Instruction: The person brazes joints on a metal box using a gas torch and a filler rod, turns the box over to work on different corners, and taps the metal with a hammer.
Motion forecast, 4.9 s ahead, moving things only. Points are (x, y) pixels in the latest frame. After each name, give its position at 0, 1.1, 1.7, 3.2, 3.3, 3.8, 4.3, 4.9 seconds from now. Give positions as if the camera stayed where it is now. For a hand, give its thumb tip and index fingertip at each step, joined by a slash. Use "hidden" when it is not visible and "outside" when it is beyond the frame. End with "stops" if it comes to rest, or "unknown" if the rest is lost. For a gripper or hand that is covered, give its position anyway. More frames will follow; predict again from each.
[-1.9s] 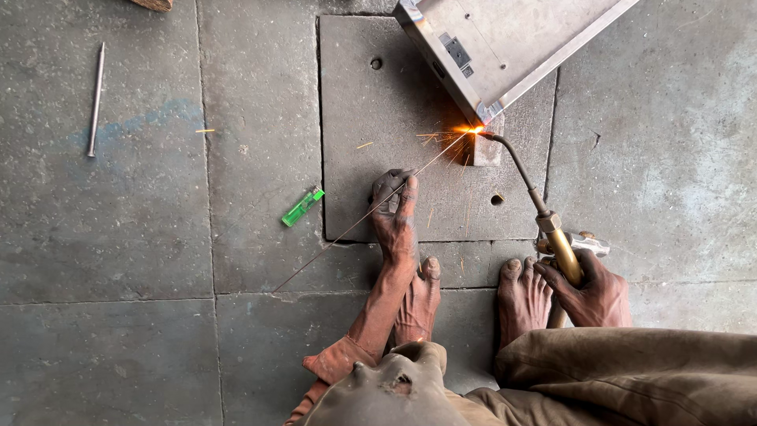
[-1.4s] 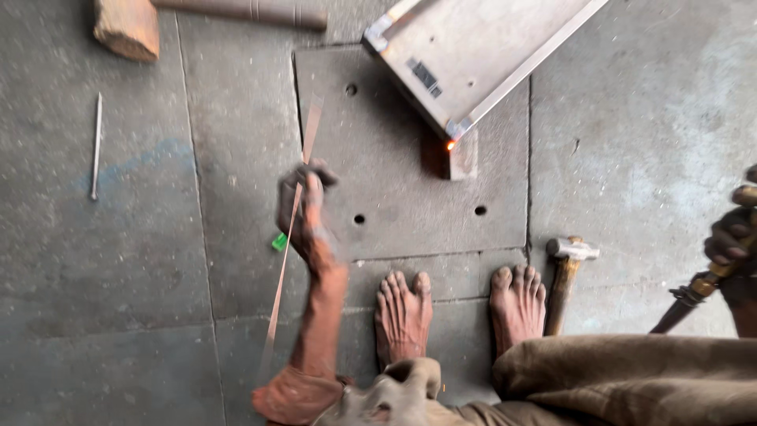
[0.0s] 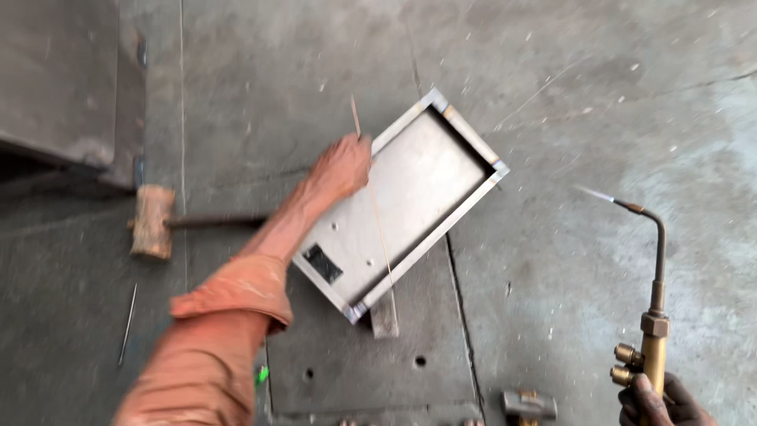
shallow rectangular metal box: (396, 204) (393, 216) (397, 212) (401, 221) (399, 226) (408, 227) (399, 223) (406, 225)
brass gas torch: (654, 324) (575, 262) (578, 255) stops
thin copper filler rod: (371, 189) (376, 285) (386, 273) (382, 284) (385, 287) (385, 300) (375, 290) (379, 259)
left hand: (369, 163)/(360, 154) (365, 242)/(370, 221) (380, 245)/(378, 217) (378, 264)/(373, 221) (370, 268)/(363, 226) (383, 285)/(375, 241) (363, 264)/(357, 229) (372, 267)/(363, 238)
right hand: (645, 380)/(644, 367) (611, 324)/(627, 306) (618, 320)/(638, 305) (606, 311)/(635, 305) (614, 313)/(642, 306) (615, 315)/(636, 301) stops

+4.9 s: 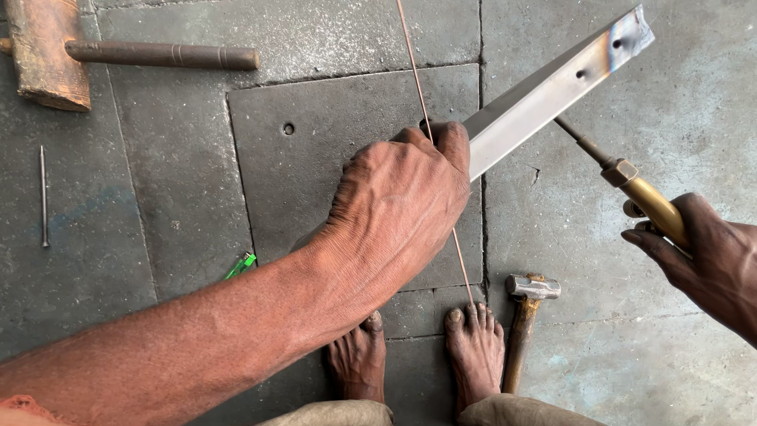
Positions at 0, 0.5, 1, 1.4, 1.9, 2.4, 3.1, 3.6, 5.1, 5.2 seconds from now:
shallow rectangular metal box: (503, 130) (494, 117) (492, 116) (493, 114) (479, 122) (484, 122) (492, 114) (487, 112) (483, 107) (483, 107)
left hand: (425, 182)/(419, 137) (429, 168)/(411, 135) (448, 168)/(420, 132) (449, 172)/(422, 131) (445, 166)/(415, 130) (456, 183)/(420, 141) (455, 169)/(421, 129) (459, 180)/(423, 136) (451, 174)/(415, 127) (451, 173)/(414, 128)

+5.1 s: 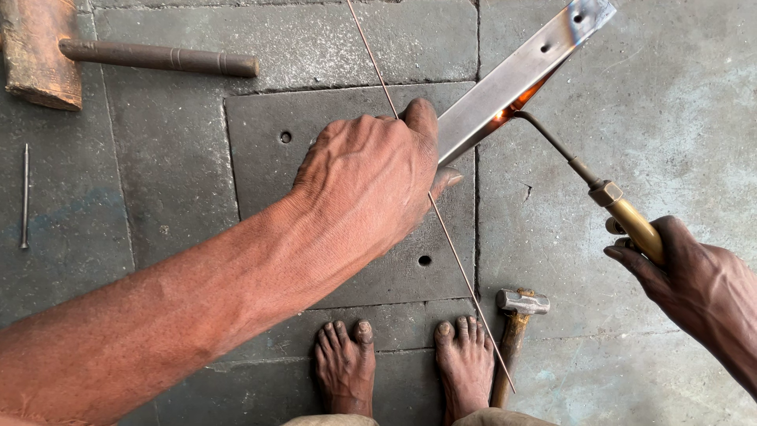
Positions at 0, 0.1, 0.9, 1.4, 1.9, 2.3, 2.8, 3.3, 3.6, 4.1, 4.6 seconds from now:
shallow rectangular metal box: (471, 122) (470, 122) (467, 122) (471, 122) (477, 119) (487, 126) (489, 131) (496, 133) (497, 134) stops
thin copper filler rod: (423, 180) (423, 180) (422, 181) (427, 184) (432, 186) (440, 193) (442, 196) (449, 201) (452, 204) (455, 209) (456, 214)
left hand: (440, 184)/(407, 139) (441, 183)/(406, 140) (437, 180)/(404, 131) (443, 184)/(409, 137) (446, 185)/(412, 145) (454, 193)/(417, 146) (457, 197)/(423, 150) (459, 203)/(428, 153) (459, 204)/(433, 148) (460, 206)/(432, 159) (452, 208)/(435, 166)

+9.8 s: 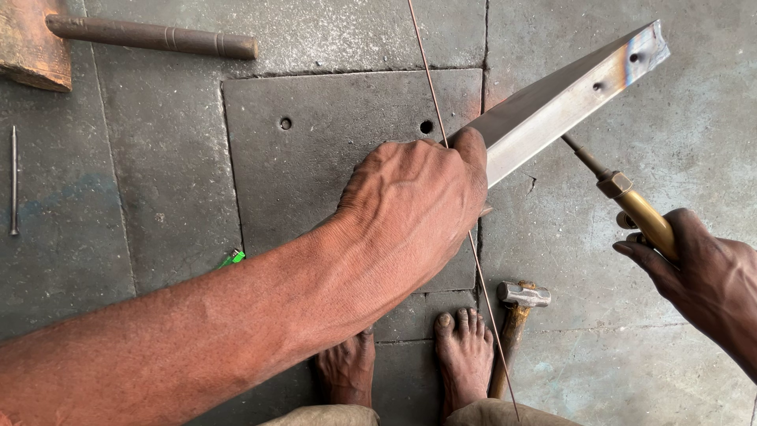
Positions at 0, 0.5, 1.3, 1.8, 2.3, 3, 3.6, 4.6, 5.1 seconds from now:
shallow rectangular metal box: (516, 133) (513, 133) (511, 132) (510, 131) (509, 127) (376, 109) (361, 52) stops
brass gas torch: (615, 185) (607, 184) (604, 189) (608, 187) (606, 185) (643, 277) (588, 254) (514, 228) (514, 215)
thin copper filler rod: (464, 209) (462, 210) (459, 209) (459, 207) (457, 204) (354, 51) hidden (363, 199) (356, 214)
left hand: (458, 203)/(442, 154) (450, 203)/(441, 152) (447, 201)/(438, 152) (446, 199)/(439, 147) (463, 201)/(441, 146) (348, 31)/(338, 20) outside (479, 159)/(491, 137) (466, 165)/(480, 146)
right hand: (627, 254)/(662, 245) (624, 256)/(661, 246) (623, 260)/(660, 249) (623, 258)/(657, 247) (622, 254)/(655, 243) (414, 337)/(417, 311) (574, 299)/(549, 297) (519, 288)/(499, 268) (518, 281)/(514, 255)

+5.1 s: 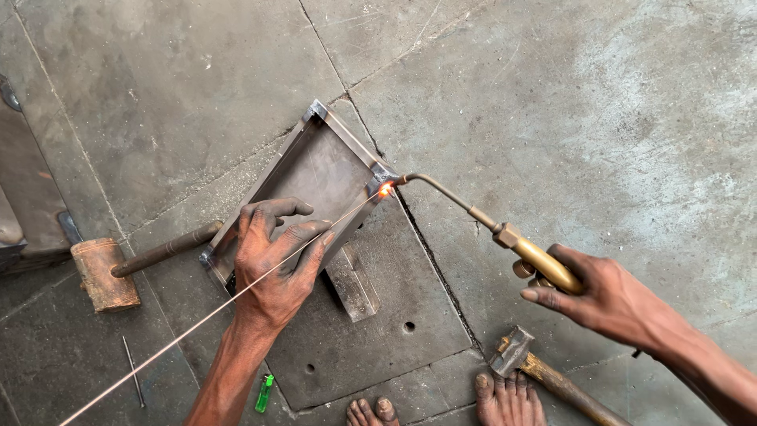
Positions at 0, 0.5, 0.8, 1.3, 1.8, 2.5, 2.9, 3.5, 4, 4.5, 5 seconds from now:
brass gas torch: (506, 235) (500, 228) (499, 227) (497, 227) (495, 228) (494, 229) (496, 230) (496, 228) (495, 231) (496, 232) (535, 227)
thin copper filler rod: (227, 303) (212, 297) (213, 297) (270, 306) (267, 306) (270, 306) (265, 306) (264, 305) (263, 304) (266, 302) (306, 272)
left hand: (331, 240)/(326, 226) (326, 237)/(322, 219) (323, 237)/(320, 219) (337, 248)/(340, 230) (335, 246)/(337, 227) (337, 247)/(340, 227) (339, 244)/(338, 227) (339, 242)/(339, 225) (337, 243)/(339, 225) (340, 240)/(339, 221) (373, 220)/(377, 200)
right hand: (531, 301)/(542, 272) (513, 289)/(518, 269) (510, 285)/(516, 267) (510, 285)/(517, 268) (511, 286)/(516, 268) (507, 285)/(516, 270) (508, 285)/(516, 270) (509, 285)/(519, 269) (508, 287)/(513, 267) (510, 289)/(522, 272) (536, 288)/(540, 261)

